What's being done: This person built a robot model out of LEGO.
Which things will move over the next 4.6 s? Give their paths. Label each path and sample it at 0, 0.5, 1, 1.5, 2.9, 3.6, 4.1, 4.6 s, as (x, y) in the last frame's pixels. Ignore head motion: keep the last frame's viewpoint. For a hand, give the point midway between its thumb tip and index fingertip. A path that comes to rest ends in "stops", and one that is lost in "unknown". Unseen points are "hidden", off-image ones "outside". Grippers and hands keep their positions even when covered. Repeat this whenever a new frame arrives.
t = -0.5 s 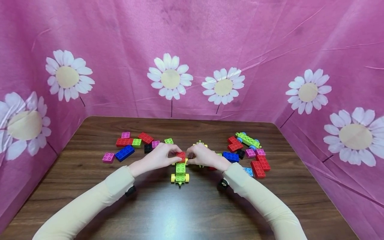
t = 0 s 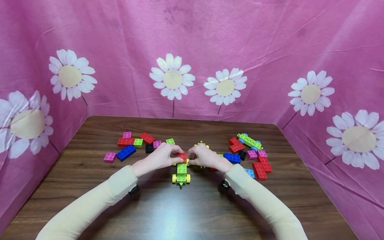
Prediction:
right hand: (190, 163) (190, 163) (190, 163) (190, 163) (194, 155) (206, 146) (207, 148) (207, 149)

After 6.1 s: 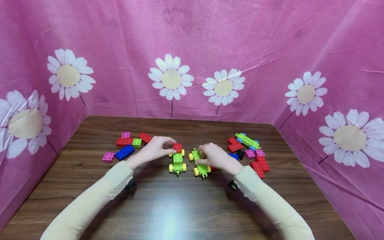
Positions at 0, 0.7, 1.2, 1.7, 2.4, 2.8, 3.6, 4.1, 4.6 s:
green toy car with red and green bricks on top: (178, 159) (177, 155) (178, 153) (178, 153) (178, 152) (178, 151) (178, 149) (180, 148) (181, 147)
green car chassis with yellow wheels: (200, 163) (199, 163) (199, 169) (196, 175) (195, 178) (195, 178) (189, 179) (185, 179) (182, 180)
left hand: (179, 149) (179, 145) (180, 142) (180, 142) (180, 141) (180, 140) (180, 139) stops
right hand: (200, 160) (200, 163) (201, 169) (199, 176) (203, 170) (199, 171) (195, 172) (190, 173) (188, 173)

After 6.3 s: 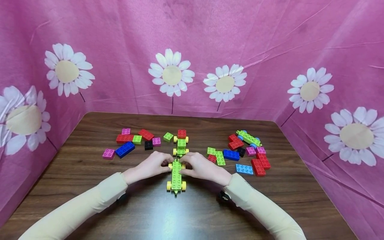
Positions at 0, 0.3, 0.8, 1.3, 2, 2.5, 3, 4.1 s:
right hand: (182, 170) (182, 170) (182, 169) (182, 168) (199, 149) (215, 147) (216, 152) (212, 148)

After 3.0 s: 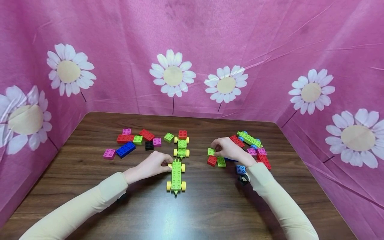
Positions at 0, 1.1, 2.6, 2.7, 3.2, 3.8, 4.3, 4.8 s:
small lime green square brick: (212, 152) (209, 149) (181, 164) (181, 164) (181, 165) (181, 165) (183, 165) (186, 168)
right hand: (216, 153) (212, 149) (184, 165) (183, 166) (182, 168) (182, 168) (185, 167) (187, 169)

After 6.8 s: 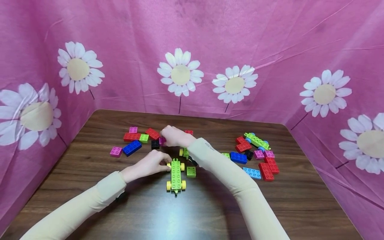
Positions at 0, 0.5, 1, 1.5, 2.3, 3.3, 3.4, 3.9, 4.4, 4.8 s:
small pink square brick: (163, 141) (164, 142) (170, 136) (178, 145) (181, 165) (179, 165) stops
right hand: (166, 143) (166, 145) (171, 138) (180, 148) (182, 169) (180, 169) stops

